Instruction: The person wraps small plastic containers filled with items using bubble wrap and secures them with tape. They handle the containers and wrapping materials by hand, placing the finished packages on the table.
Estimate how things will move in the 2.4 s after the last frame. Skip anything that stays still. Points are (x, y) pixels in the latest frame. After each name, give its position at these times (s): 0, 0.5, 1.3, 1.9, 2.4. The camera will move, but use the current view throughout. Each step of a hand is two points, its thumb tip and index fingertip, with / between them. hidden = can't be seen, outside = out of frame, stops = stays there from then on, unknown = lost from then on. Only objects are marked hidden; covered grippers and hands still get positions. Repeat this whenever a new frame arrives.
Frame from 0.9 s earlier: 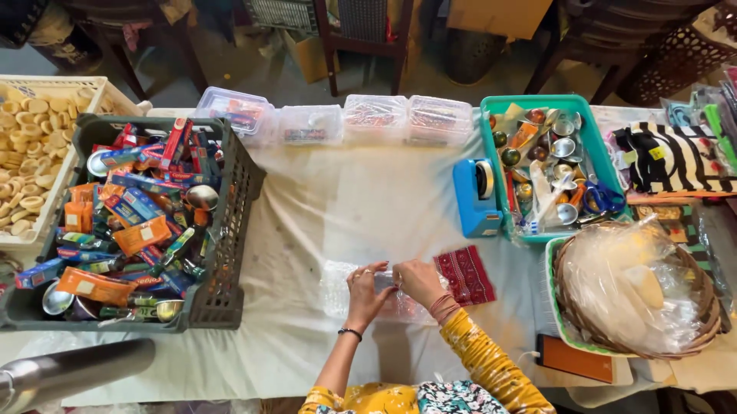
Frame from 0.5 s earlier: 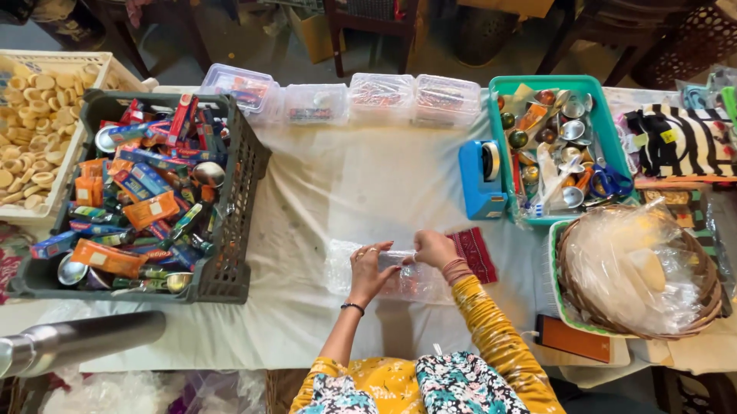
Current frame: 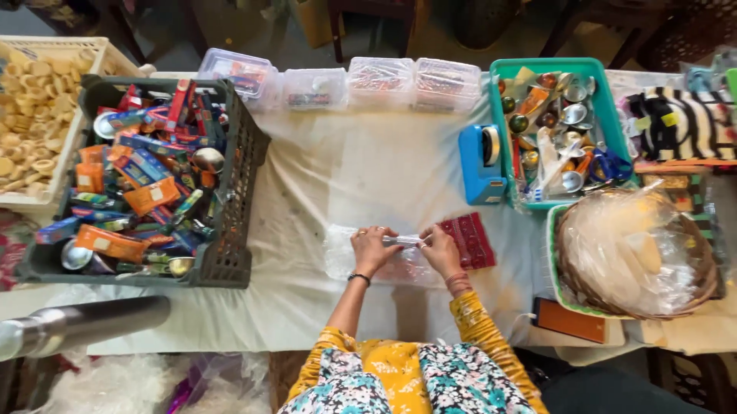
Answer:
left hand: (402, 248)/(394, 236) (403, 239)/(394, 228) (395, 260)/(374, 248) (383, 255)/(380, 245) (401, 247)/(396, 235)
right hand: (414, 244)/(423, 237) (407, 295)/(421, 309) (424, 254)/(432, 243) (430, 253)/(428, 242) (423, 246)/(429, 226)

